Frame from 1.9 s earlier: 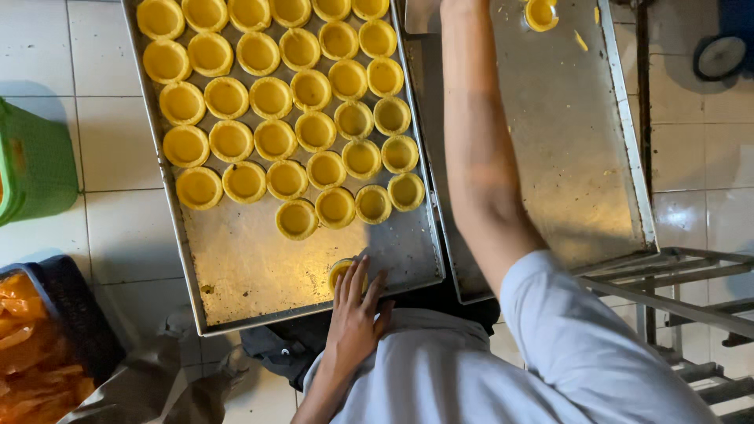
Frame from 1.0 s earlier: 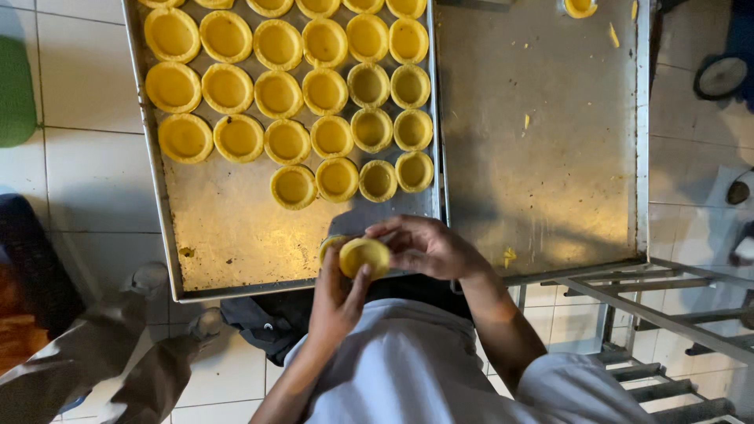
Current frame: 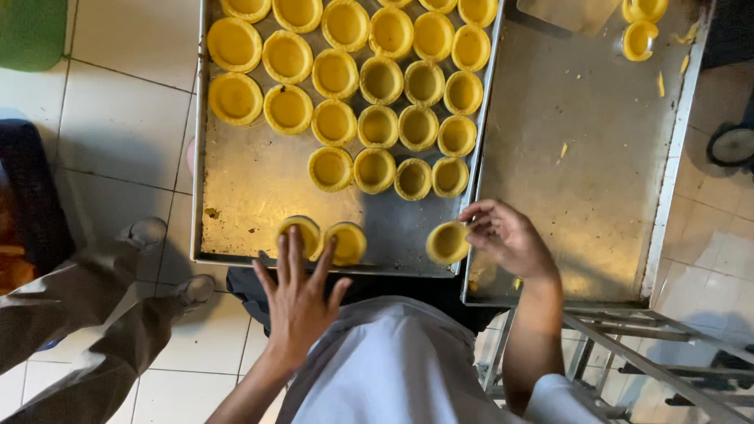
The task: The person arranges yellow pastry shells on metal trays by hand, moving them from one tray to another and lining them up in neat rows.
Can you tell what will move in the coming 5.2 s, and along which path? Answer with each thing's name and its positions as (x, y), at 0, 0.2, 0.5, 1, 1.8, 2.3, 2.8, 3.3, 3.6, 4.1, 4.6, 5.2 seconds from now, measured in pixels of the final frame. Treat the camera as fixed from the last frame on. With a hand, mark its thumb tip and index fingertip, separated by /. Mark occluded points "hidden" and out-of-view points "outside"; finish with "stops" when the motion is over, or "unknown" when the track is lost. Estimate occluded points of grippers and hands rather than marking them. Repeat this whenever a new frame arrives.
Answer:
yellow pastry shell: (299, 237) (243, 209) (237, 159) (241, 150) (236, 144) stops
yellow pastry shell: (344, 244) (291, 198) (287, 156) (290, 157) (287, 151) stops
yellow pastry shell: (448, 241) (401, 248) hidden hidden (417, 256) (400, 248) stops
yellow pastry shell: hidden hidden hidden hidden hidden hidden hidden hidden hidden outside outside (511, 96)
left hand: (351, 279)/(331, 235) (315, 236)/(282, 194) (309, 198)/(278, 153) (301, 187)/(282, 147) (461, 260)/(476, 234) (484, 310)/(507, 292) (485, 311)/(506, 297) (484, 311)/(501, 295) (483, 312)/(501, 299) (481, 310)/(499, 298) (476, 297)/(494, 299) (470, 294)/(490, 295)
right hand: (471, 230)/(473, 211) (414, 282)/(416, 241) (351, 275)/(357, 227) (321, 218)/(326, 169) (537, 147)/(578, 130) (533, 135)/(581, 127) (534, 135)/(582, 127) (531, 134)/(579, 128) (530, 134)/(577, 128) (532, 134)/(579, 128) (532, 135)/(578, 129) (514, 100)/(530, 84)

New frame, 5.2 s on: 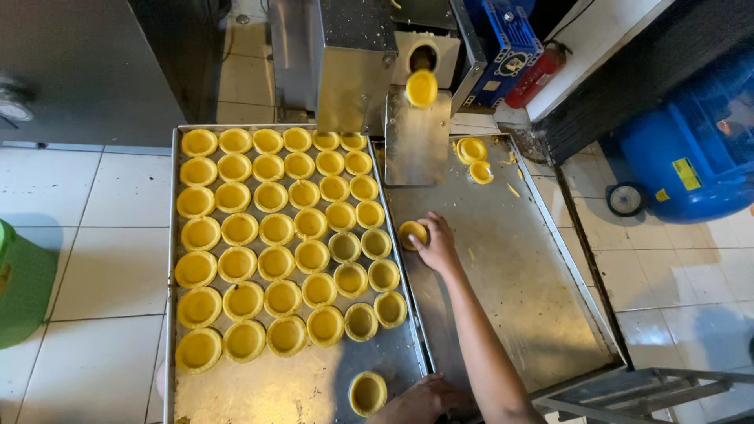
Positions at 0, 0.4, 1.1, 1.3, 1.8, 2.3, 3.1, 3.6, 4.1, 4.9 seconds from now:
yellow pastry shell: (368, 393) (368, 393) (368, 393) (368, 393) (289, 407) (271, 413) (248, 398) (313, 382) (325, 363) (328, 362)
yellow pastry shell: (412, 234) (444, 280) (291, 382) (249, 399) (208, 418) (220, 423) outside (274, 394) (288, 370) (290, 370)
yellow pastry shell: (422, 88) (422, 88) (424, 267) (436, 285) (360, 386) (361, 390) (322, 382) (361, 364) (362, 357) (362, 357)
yellow pastry shell: hidden hidden hidden hidden (397, 224) (407, 228) (369, 379) (399, 351) (396, 346) (396, 346)
yellow pastry shell: hidden hidden hidden hidden hidden hidden (413, 236) (413, 236) (413, 236) (456, 361)
yellow pastry shell: hidden hidden hidden hidden hidden hidden hidden hidden (407, 221) (445, 325)
left hand: (451, 415)/(470, 409) (447, 393)/(449, 369) (288, 393)/(277, 360) (250, 411)/(232, 383) outside/(227, 406) outside/(261, 400) outside/(234, 405) (353, 418)/(317, 381) (355, 400)/(329, 358) (340, 395)/(323, 360)
right hand: (413, 237)/(420, 223) (447, 277)/(451, 270) (422, 270)/(431, 258) (436, 282)/(443, 275) (350, 388)/(348, 362) (411, 230)/(421, 220) outside/(357, 388) (355, 407)/(367, 355) (407, 295)/(419, 270) (443, 334)/(451, 321)

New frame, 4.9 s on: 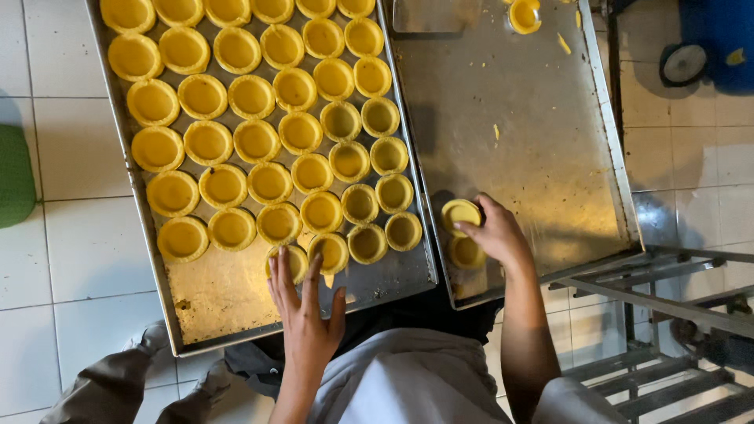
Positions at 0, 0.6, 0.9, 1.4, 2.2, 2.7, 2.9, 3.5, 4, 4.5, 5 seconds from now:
yellow pastry shell: (467, 250) (469, 255) (469, 255) (469, 255) (469, 255) (472, 288) (469, 257) (236, 294) (246, 275) (236, 275) (239, 271)
yellow pastry shell: (461, 216) (349, 276) (343, 285) (337, 281) (287, 286) (212, 304) (215, 299) (193, 315) (195, 285) stops
misshapen yellow pastry shell: hidden (433, 113) (435, 136) (519, 57) (513, 57) stops
yellow pastry shell: hidden hidden hidden hidden hidden hidden hidden hidden (423, 161) (423, 161) (448, 199)
left hand: (342, 289)/(321, 256) (348, 279)/(340, 265) (342, 284)/(335, 272) (336, 281)/(330, 267) (285, 291)/(262, 271) (209, 313)/(177, 306) (270, 317)/(230, 296) (255, 322)/(211, 298) (260, 307)/(231, 270) (276, 274)/(245, 242) (342, 279)/(332, 248)
right hand: (455, 224)/(466, 209) (452, 124)/(459, 117) (437, 138)/(447, 124) (519, 131)/(529, 123) (451, 126)/(479, 105) (469, 295)/(475, 267) (469, 259)/(475, 244) (253, 327)/(233, 296) (348, 202)/(348, 169) (459, 174)/(465, 154) (446, 198)/(460, 181)

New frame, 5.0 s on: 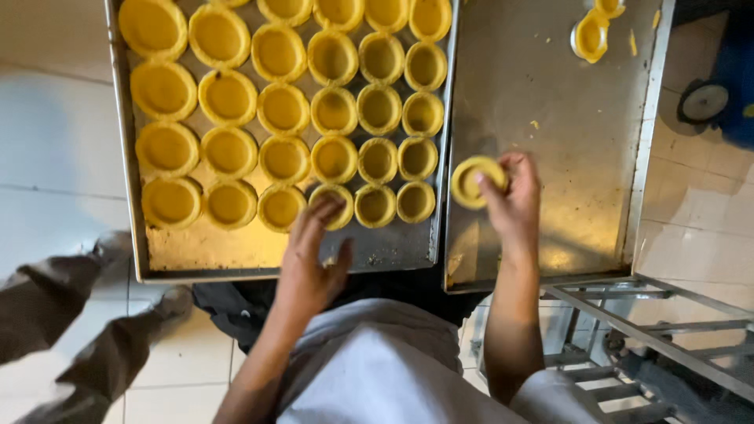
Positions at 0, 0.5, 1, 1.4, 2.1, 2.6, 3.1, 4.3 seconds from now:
metal tray of pastry shells: (289, 71) (289, 71) (289, 71) (289, 71) (289, 71) (284, 59) (243, 119) (208, 126)
yellow pastry shell: (283, 208) (283, 208) (283, 208) (279, 210) (289, 204) outside stops
yellow pastry shell: (477, 181) (410, 260) (410, 244) (390, 256) (386, 276) stops
left hand: (347, 244)/(344, 208) (395, 278)/(395, 244) (401, 280)/(403, 243) (322, 263)/(304, 230) (335, 257)/(301, 204) (143, 211)/(154, 242) (146, 301)/(155, 300) (126, 312)/(135, 310)
right hand: (470, 180)/(489, 165) (454, 246)/(454, 230) (413, 297)/(412, 256) (378, 267)/(371, 235) (301, 204)/(270, 162) (432, 244)/(436, 215) (416, 237)/(438, 202) (408, 223)/(409, 195)

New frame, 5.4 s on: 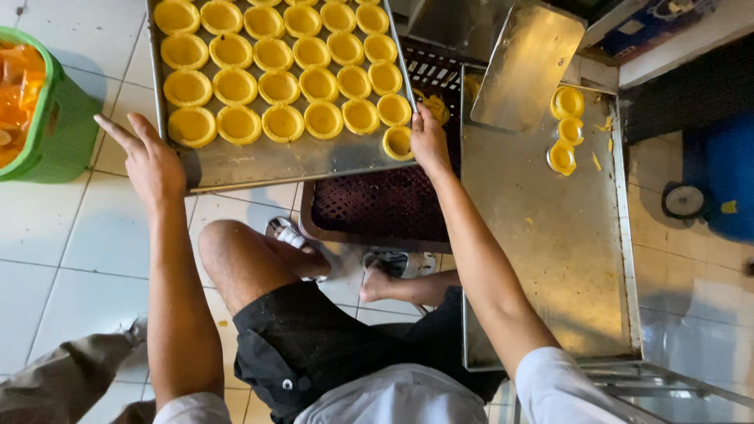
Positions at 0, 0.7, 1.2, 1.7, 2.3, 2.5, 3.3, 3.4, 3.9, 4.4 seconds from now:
metal tray of pastry shells: (283, 41) (281, 36) (286, 43) (327, 120) (354, 162) (361, 175) (362, 156) stops
left hand: (139, 120)/(111, 106) (139, 128)/(118, 109) (184, 151)/(165, 130) (184, 225)/(162, 204) (210, 258)/(218, 237) (218, 264)/(212, 236) (406, 301)/(410, 283) (396, 304)/(399, 288) (365, 303)/(375, 291) (386, 292)/(395, 286)
right hand: (416, 108)/(416, 98) (421, 109)/(421, 98) (427, 138)/(418, 119) (425, 278)/(436, 248) (446, 306)/(453, 279) (447, 300)/(454, 277) (451, 323)/(472, 293) (467, 311)/(492, 280) (495, 276)/(509, 260) (500, 264)/(521, 285)

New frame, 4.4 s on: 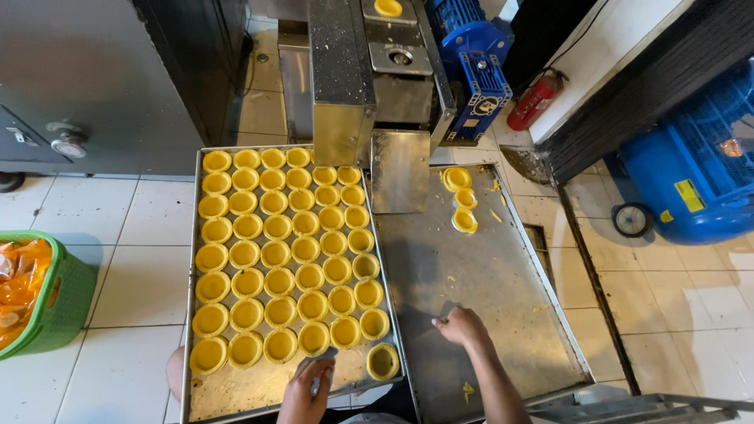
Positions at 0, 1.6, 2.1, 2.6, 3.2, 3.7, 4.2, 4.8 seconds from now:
yellow pastry shell: (388, 7) (388, 7) (388, 7) (390, 259) (323, 356) (331, 362) (345, 367) (345, 367)
yellow pastry shell: hidden hidden hidden hidden hidden (408, 302) (381, 343) (289, 382)
left hand: (327, 369)/(335, 362) outside outside (297, 415)/(307, 414) (348, 373)/(337, 356) (347, 381)/(326, 355) (362, 374)/(339, 345) (284, 388)/(275, 372)

